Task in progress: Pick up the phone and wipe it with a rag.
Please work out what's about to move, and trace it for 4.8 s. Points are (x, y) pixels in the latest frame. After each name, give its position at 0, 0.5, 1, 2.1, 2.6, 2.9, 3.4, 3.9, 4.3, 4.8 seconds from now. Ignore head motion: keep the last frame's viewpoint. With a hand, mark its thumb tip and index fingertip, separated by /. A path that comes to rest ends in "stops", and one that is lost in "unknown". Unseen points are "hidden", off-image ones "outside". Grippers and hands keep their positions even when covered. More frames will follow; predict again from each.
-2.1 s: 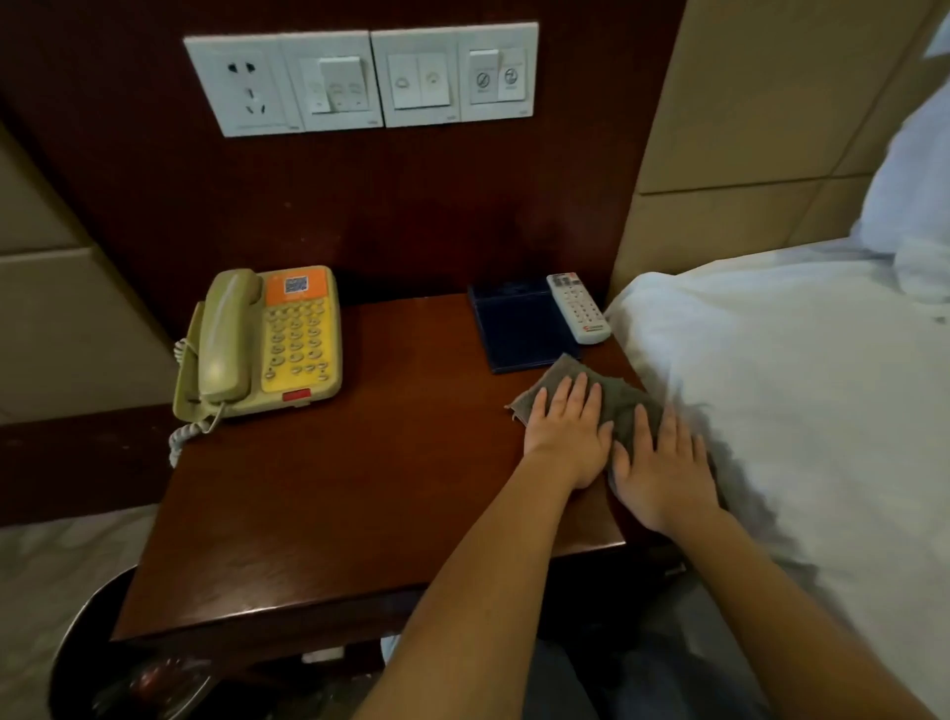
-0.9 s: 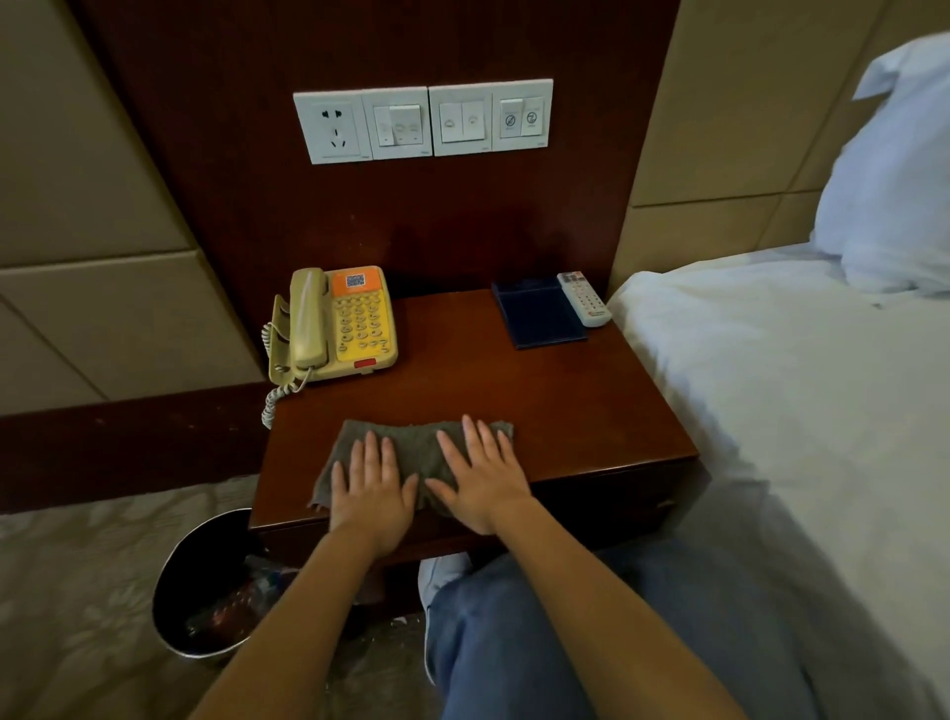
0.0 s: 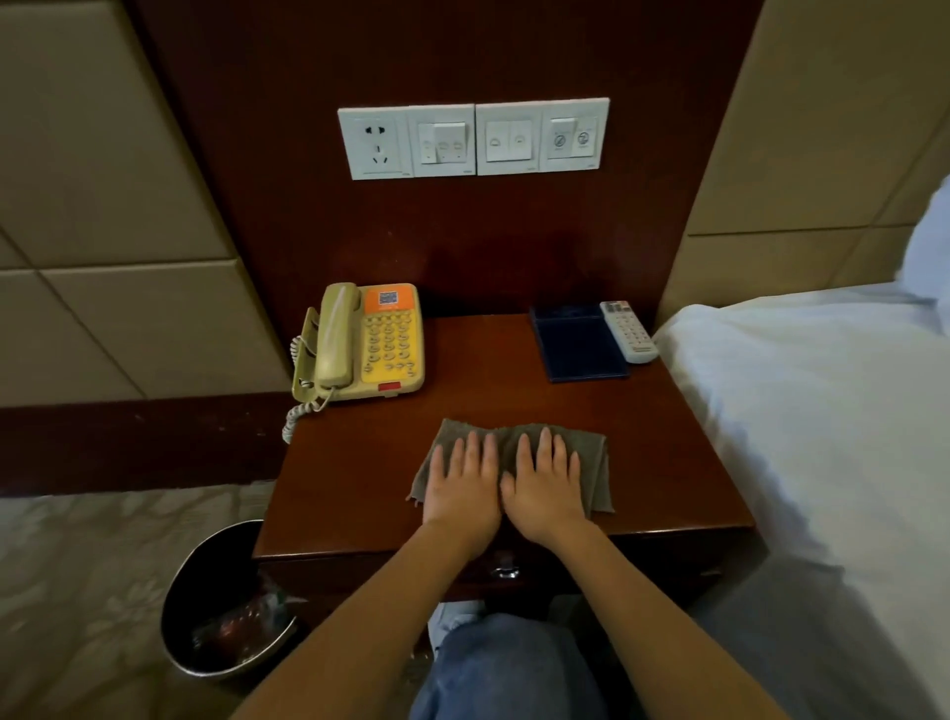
gray cleaning rag: (512, 466) (484, 385) (481, 329) (480, 468) (476, 447) (386, 462) (343, 480) (348, 354) (333, 374) (348, 310)
left hand: (496, 480)/(483, 427) (479, 403)/(475, 360) (475, 343)/(469, 307) (466, 489)/(454, 437) (461, 465)/(450, 418) (373, 478)/(363, 429) (296, 479)/(295, 425) (307, 384)/(277, 369) (305, 373)/(289, 342) (340, 346)/(310, 331)
right hand: (504, 468)/(525, 430) (481, 381)/(488, 356) (481, 323)/(484, 306) (474, 467)/(486, 433) (468, 444)/(483, 411) (376, 456)/(396, 418) (332, 463)/(333, 443) (325, 340)/(333, 330) (326, 395)/(314, 375) (339, 286)/(327, 282)

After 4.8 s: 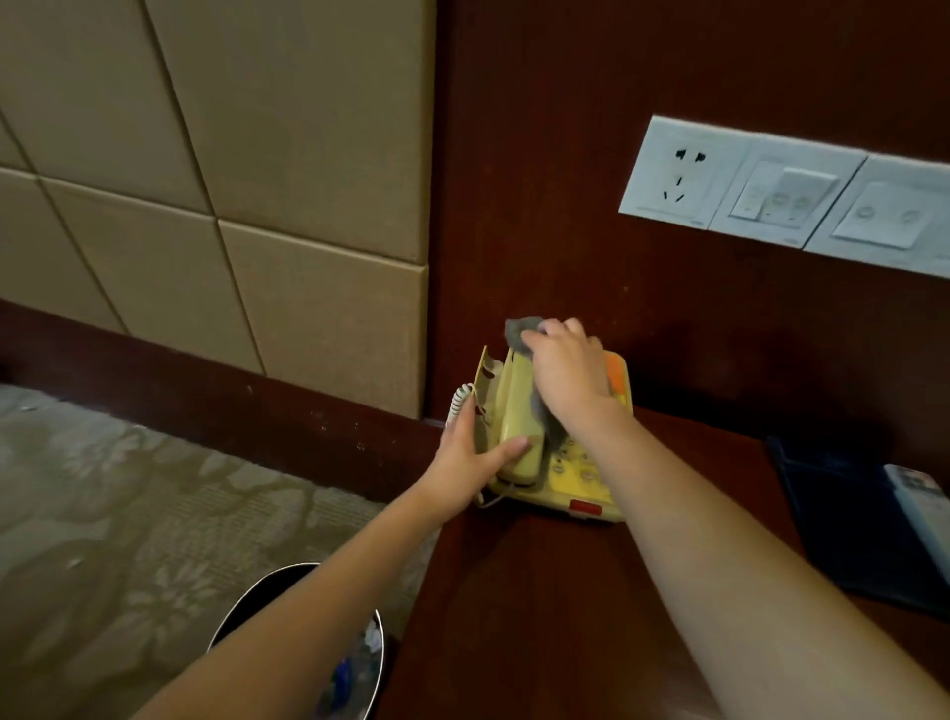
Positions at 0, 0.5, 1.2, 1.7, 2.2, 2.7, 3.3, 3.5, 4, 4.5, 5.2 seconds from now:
gray cleaning rag: (542, 374) (558, 421) (545, 389) (535, 412) (757, 467) (640, 495) (560, 509) (563, 511) (642, 506) (466, 546) (695, 460)
yellow corded telephone: (549, 434) (545, 427) (544, 432) (539, 428) (545, 429) (541, 425) (466, 419) (454, 424) (379, 449) (362, 409) (402, 387)
left hand: (541, 436)/(487, 387) (523, 444)/(481, 409) (509, 498)/(467, 410) (519, 502)/(467, 416) (519, 465)/(490, 440) (464, 439)/(478, 443) (399, 397)/(433, 409) (398, 410)/(432, 417) (322, 439)/(358, 438) (301, 420)/(342, 397) (347, 394)/(384, 384)
right hand: (544, 343)/(524, 329) (550, 401)/(527, 372) (550, 361)/(514, 338) (532, 411)/(499, 385) (813, 433)/(785, 402) (633, 441)/(618, 435) (552, 450)/(541, 438) (535, 457)/(531, 433) (616, 502)/(627, 453) (414, 555)/(405, 498) (676, 453)/(684, 422)

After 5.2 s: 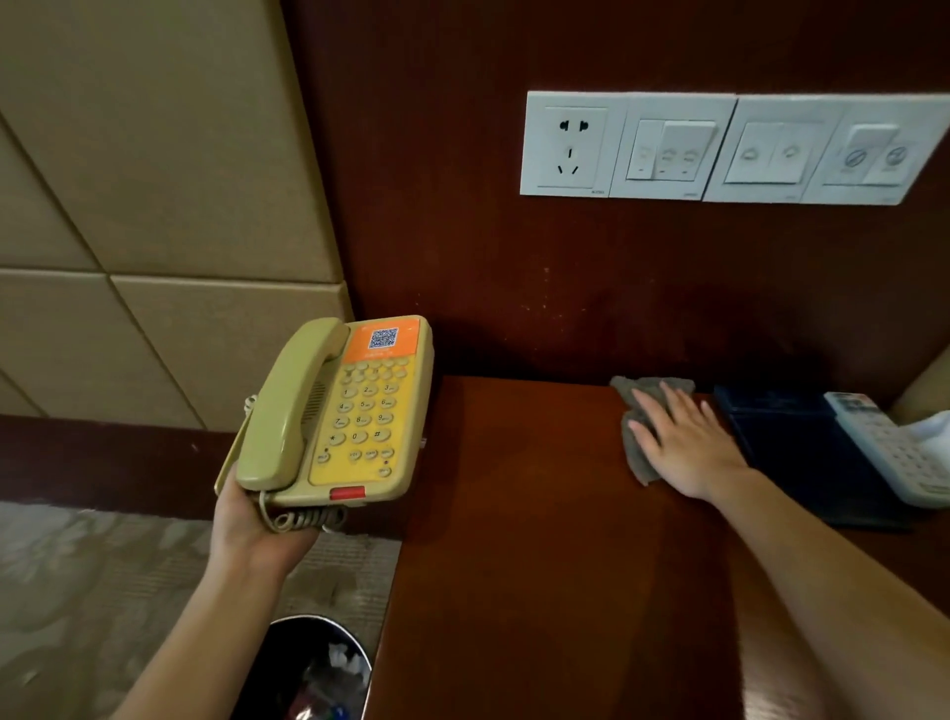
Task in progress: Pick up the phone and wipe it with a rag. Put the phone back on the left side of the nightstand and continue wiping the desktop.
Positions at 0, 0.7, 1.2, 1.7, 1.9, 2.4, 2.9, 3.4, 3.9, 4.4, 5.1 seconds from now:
gray cleaning rag: (653, 423) (440, 420) (642, 489) (685, 494) (685, 494) (685, 494) (674, 515) (706, 612) (720, 626) (641, 435) (626, 406)
yellow corded telephone: (334, 413) (322, 406) (360, 426) (436, 431) (454, 413) (462, 414) stops
left hand: (273, 433)/(311, 413) (274, 420)/(302, 408) (309, 445)/(346, 425) (364, 426)/(403, 432) (392, 422)/(410, 433) (410, 429)/(405, 448) (497, 406)/(456, 363) (603, 596)/(638, 517) (745, 679)/(710, 579) (644, 450)/(634, 414) (629, 426)/(618, 392)
right hand: (634, 419)/(638, 386) (397, 436)/(399, 395) (612, 510)/(625, 457) (509, 442)/(500, 456) (528, 421)/(513, 434) (533, 417)/(526, 430) (662, 458)/(655, 433) (703, 617)/(719, 576) (742, 651)/(720, 566) (647, 437)/(638, 410) (629, 419)/(624, 389)

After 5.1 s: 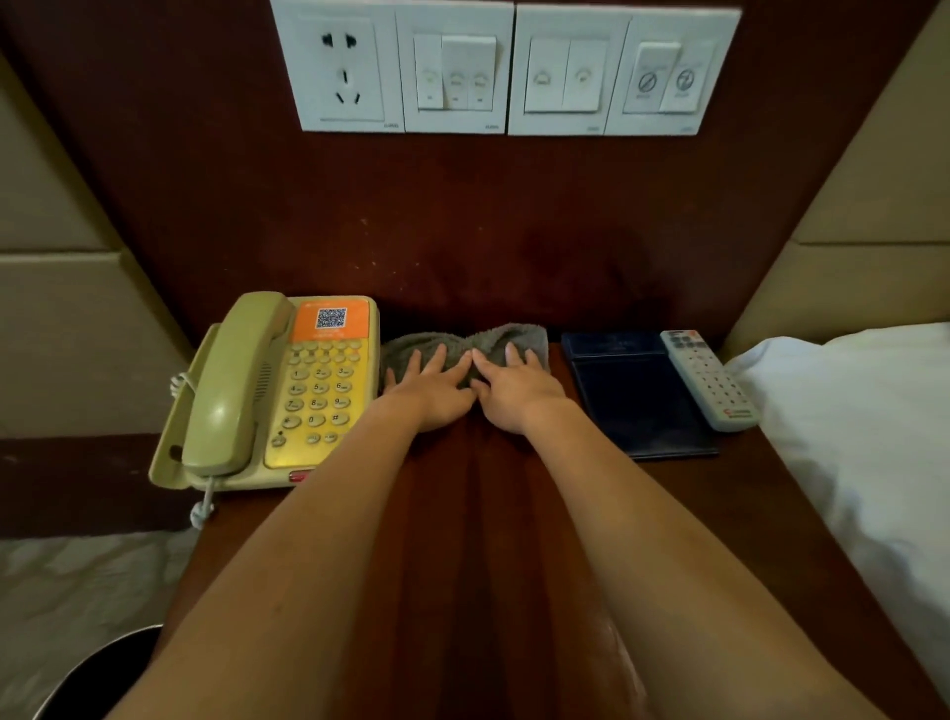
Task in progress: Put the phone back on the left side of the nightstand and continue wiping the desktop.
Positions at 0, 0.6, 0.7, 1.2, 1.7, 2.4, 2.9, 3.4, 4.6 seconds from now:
gray cleaning rag: (466, 364) (473, 497) (469, 513) (482, 431) (477, 361) (442, 547) (282, 594) (263, 635) (848, 671)
left hand: (474, 384)/(468, 349) (465, 539)/(484, 477) (466, 538)/(484, 485) (475, 427)/(452, 385) (472, 354)/(456, 326) (433, 537)/(418, 476) (277, 584)/(268, 515) (261, 621)/(254, 547) (851, 709)/(815, 586)
right hand: (474, 377)/(475, 346) (492, 525)/(493, 478) (501, 530)/(502, 501) (489, 429)/(501, 387) (483, 357)/(494, 328) (447, 542)/(466, 479) (297, 588)/(324, 512) (274, 628)/(309, 543) (869, 682)/(865, 609)

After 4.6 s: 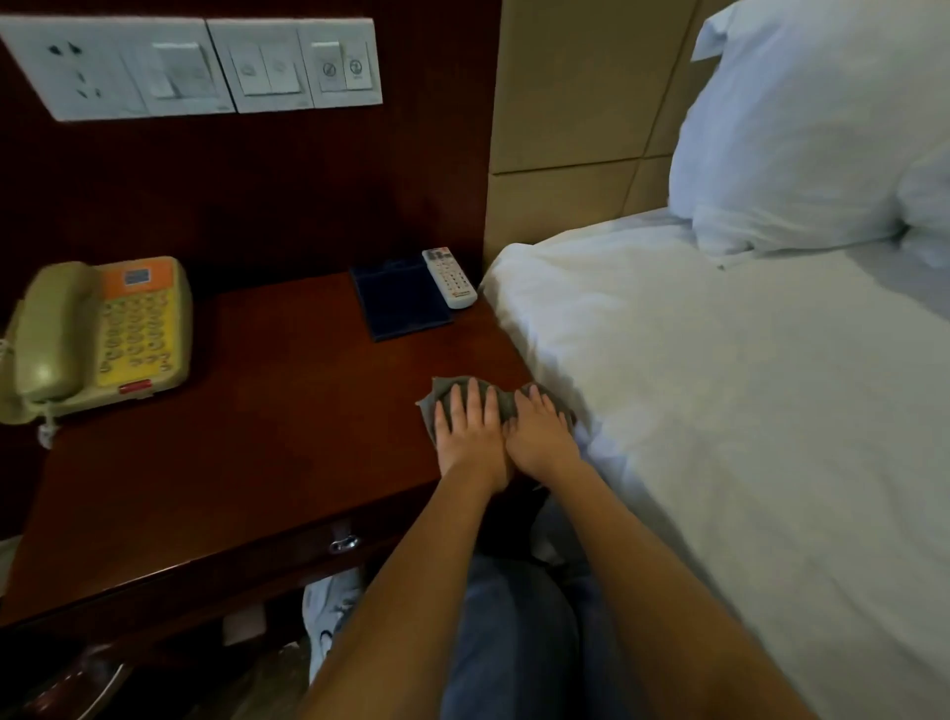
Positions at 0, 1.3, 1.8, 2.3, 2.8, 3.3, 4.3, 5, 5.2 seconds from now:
gray cleaning rag: (494, 411) (135, 488) (112, 463) (85, 547) (117, 576) (115, 556) (336, 498) (115, 566) (112, 565)
left hand: (504, 433)/(485, 377) (72, 503)/(41, 474) (54, 442)/(95, 457) (33, 545)/(68, 548) (35, 593)/(63, 596) (57, 567)/(81, 567) (299, 497)/(322, 516) (29, 587)/outside (120, 607)/(84, 526)
right hand: (507, 415)/(518, 385) (63, 501)/(109, 446) (50, 482)/(75, 425) (18, 586)/(47, 507) (72, 596)/(111, 503) (41, 610)/(68, 496) (313, 519)/(312, 440) (97, 599)/(76, 507) (110, 594)/(92, 501)

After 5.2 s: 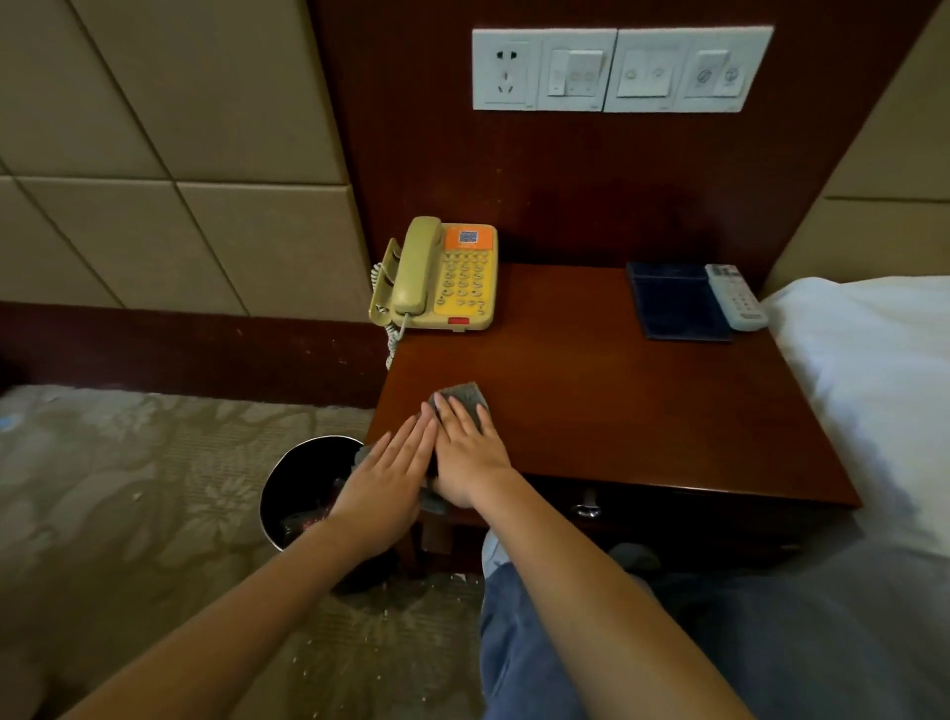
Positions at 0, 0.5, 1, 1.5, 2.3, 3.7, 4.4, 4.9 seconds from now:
gray cleaning rag: (430, 448) (594, 462) (741, 481) (829, 488) (771, 486) (814, 459) (567, 405) (548, 418)
dark blue notepad holder: (677, 301) (677, 301) (677, 301) (677, 301) (677, 301) (677, 301) (677, 301) (638, 293)
left hand: (428, 482)/(431, 413) (585, 493)/(628, 428) (762, 510)/(789, 450) (868, 510)/(871, 482) (696, 532)/(791, 516) (833, 449)/(823, 401) (593, 403)/(577, 366) (618, 383)/(628, 356)
right hand: (421, 469)/(425, 397) (587, 483)/(611, 408) (752, 495)/(757, 425) (872, 497)/(860, 475) (893, 513)/(888, 482) (861, 429)/(844, 410) (672, 368)/(683, 339) (629, 325)/(633, 303)

